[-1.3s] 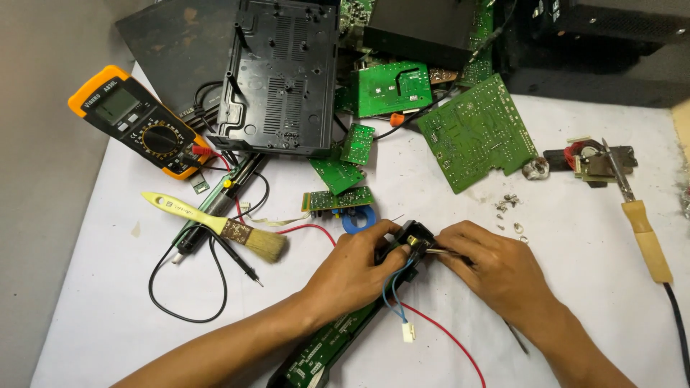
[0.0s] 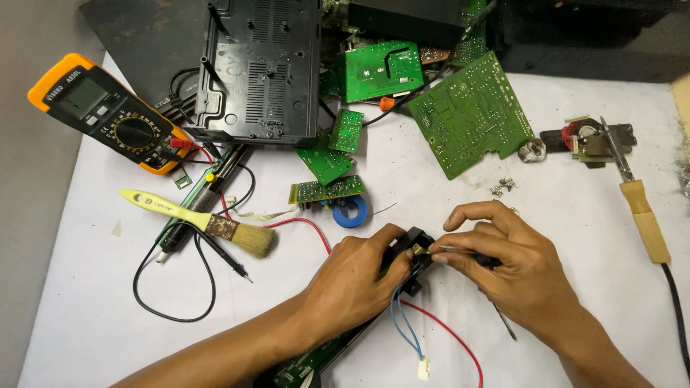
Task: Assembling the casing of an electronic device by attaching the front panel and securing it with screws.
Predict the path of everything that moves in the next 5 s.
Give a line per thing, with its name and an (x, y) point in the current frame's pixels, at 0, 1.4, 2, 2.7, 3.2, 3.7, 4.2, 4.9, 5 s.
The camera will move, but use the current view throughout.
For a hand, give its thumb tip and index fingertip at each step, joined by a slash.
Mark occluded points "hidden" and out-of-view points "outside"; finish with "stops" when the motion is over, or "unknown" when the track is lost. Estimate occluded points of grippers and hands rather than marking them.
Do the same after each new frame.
black-handled screwdriver: (475, 255) (491, 247) (477, 257) (442, 248) (439, 248) (447, 239) (440, 247) (453, 243) (452, 244)
right hand: (441, 256)/(436, 246) (453, 257)/(454, 250) (450, 255)/(439, 249) (453, 248)/(439, 247) (447, 245)/(438, 247) (437, 249)/(439, 242) (440, 254)/(432, 247) (439, 253)/(438, 242) (437, 256)/(437, 242)

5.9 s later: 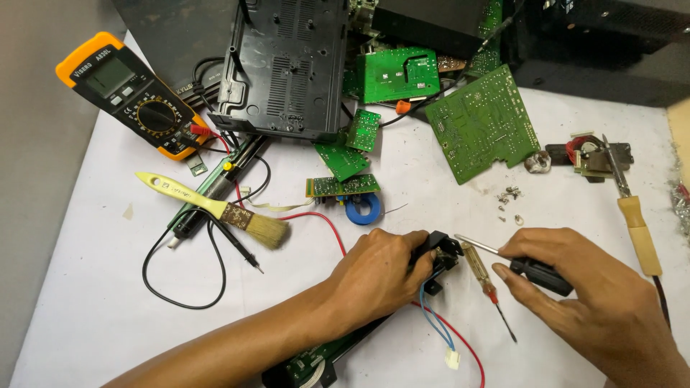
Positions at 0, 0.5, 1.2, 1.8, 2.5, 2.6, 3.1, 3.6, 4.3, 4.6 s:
long black front panel with circuit board: (345, 339) (345, 339) (345, 342) (368, 332) (404, 296) (401, 293) (404, 292) (401, 294) (403, 291) (404, 287)
black-handled screwdriver: (519, 264) (490, 274) (482, 276) (490, 266) (494, 242) (489, 248) (487, 245) (491, 238) (485, 240) (481, 245)
left hand: (429, 253)/(414, 262) (430, 253)/(413, 264) (431, 251)/(413, 260) (424, 242)/(420, 253) (425, 235)/(423, 195) (423, 231)/(424, 196) (424, 234)/(425, 196) (423, 234)/(425, 196) (422, 232)/(423, 194) (419, 233)/(419, 196)
right hand: (504, 273)/(509, 250) (478, 281)/(479, 264) (469, 289)/(471, 260) (480, 275)/(488, 251) (487, 247)/(487, 226) (476, 255)/(485, 235) (466, 255)/(490, 234) (479, 239)/(495, 233) (466, 244)/(487, 232) (466, 243)/(482, 232)

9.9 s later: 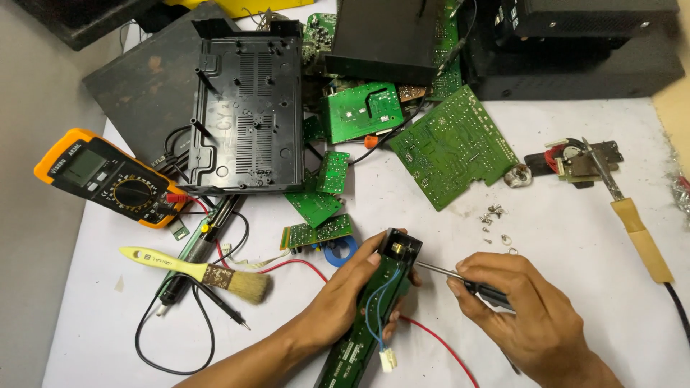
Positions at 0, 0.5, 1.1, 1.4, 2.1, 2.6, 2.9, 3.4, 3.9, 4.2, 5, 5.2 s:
long black front panel with circuit board: (365, 327) (368, 328) (372, 327) (373, 327) (376, 328) (376, 331) (382, 333) (382, 333) (366, 319) (353, 308) (378, 293) (380, 289)
black-handled screwdriver: (471, 285) (466, 275) (457, 279) (455, 284) (452, 279) (451, 277) (469, 275) (461, 281) (477, 257) (481, 269) (466, 297) (466, 297)
left hand: (381, 254)/(405, 232) (381, 258)/(399, 231) (392, 264)/(405, 230) (393, 265)/(409, 231) (390, 264)/(398, 227) (390, 269)/(387, 228) (393, 274)/(389, 232) (394, 273)/(388, 232) (376, 254)/(390, 219) (354, 254)/(377, 214) (364, 256)/(405, 249) (368, 263)/(404, 288)
right hand: (452, 283)/(467, 273) (450, 276)/(462, 266) (445, 291)/(450, 273) (447, 292)/(454, 275) (438, 290)/(452, 266) (433, 282)/(452, 269) (450, 262)/(448, 276) (440, 275)/(429, 285) (474, 260)/(468, 257) (475, 282)/(483, 258) (390, 338)/(376, 300) (401, 331)/(405, 348)

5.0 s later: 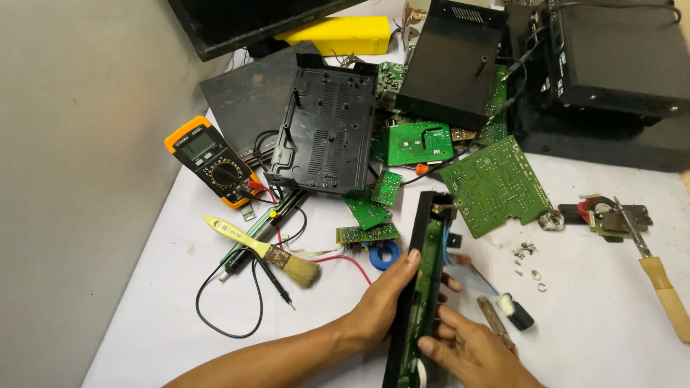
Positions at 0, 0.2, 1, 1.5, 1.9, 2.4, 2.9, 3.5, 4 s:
long black front panel with circuit board: (418, 295) (422, 290) (277, 149) (352, 198) (371, 222) (380, 224) (385, 228) (391, 233) (392, 233)
black vented casing base: (327, 126) (327, 126) (348, 123) (485, 197) (467, 240) (472, 243) (481, 239) (474, 243) (476, 242)
left hand: (418, 253)/(450, 257) (421, 259)/(447, 289) (254, 106)/(302, 148) (350, 168)/(363, 194) (363, 202)/(379, 216) (376, 217)/(366, 187) (383, 223)/(373, 187) (389, 227)/(383, 187) (389, 227)/(382, 188)
right hand: (422, 341)/(409, 309) (436, 333)/(434, 354) (369, 130)/(377, 126) (550, 223)/(547, 189) (531, 273)/(522, 238) (536, 275)/(529, 243) (546, 274)/(544, 241) (541, 278)/(540, 244) (543, 279)/(542, 244)

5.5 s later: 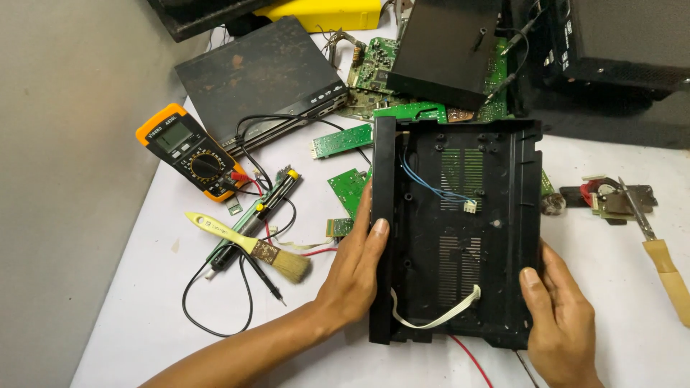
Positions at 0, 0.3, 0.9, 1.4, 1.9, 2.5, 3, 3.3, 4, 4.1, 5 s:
long black front panel with circuit board: (383, 227) (381, 226) (379, 222) (380, 223) (382, 234) (381, 220) (381, 252) (395, 254) (378, 224) (377, 229) (296, 171)
black vented casing base: (463, 233) (463, 234) (467, 232) (463, 230) (470, 243) (464, 230) (524, 282) (487, 288) (457, 242) (456, 246) (369, 143)
left hand: (380, 224)/(369, 181) (376, 222)/(369, 178) (385, 222)/(376, 170) (385, 220)/(370, 180) (387, 220)/(370, 183) (382, 212)/(367, 168) (392, 239)/(423, 206) (384, 246)/(424, 207) (401, 232)/(389, 168) (405, 246)/(384, 167) (331, 159)/(311, 140)
right hand: (530, 272)/(526, 232) (527, 278)/(528, 237) (528, 287)/(537, 241) (533, 281)/(532, 237) (573, 281)/(518, 236) (551, 291)/(527, 225) (547, 263)/(550, 213) (543, 281)/(554, 249) (508, 240)/(505, 211) (503, 238)/(502, 206) (385, 282)/(385, 250)

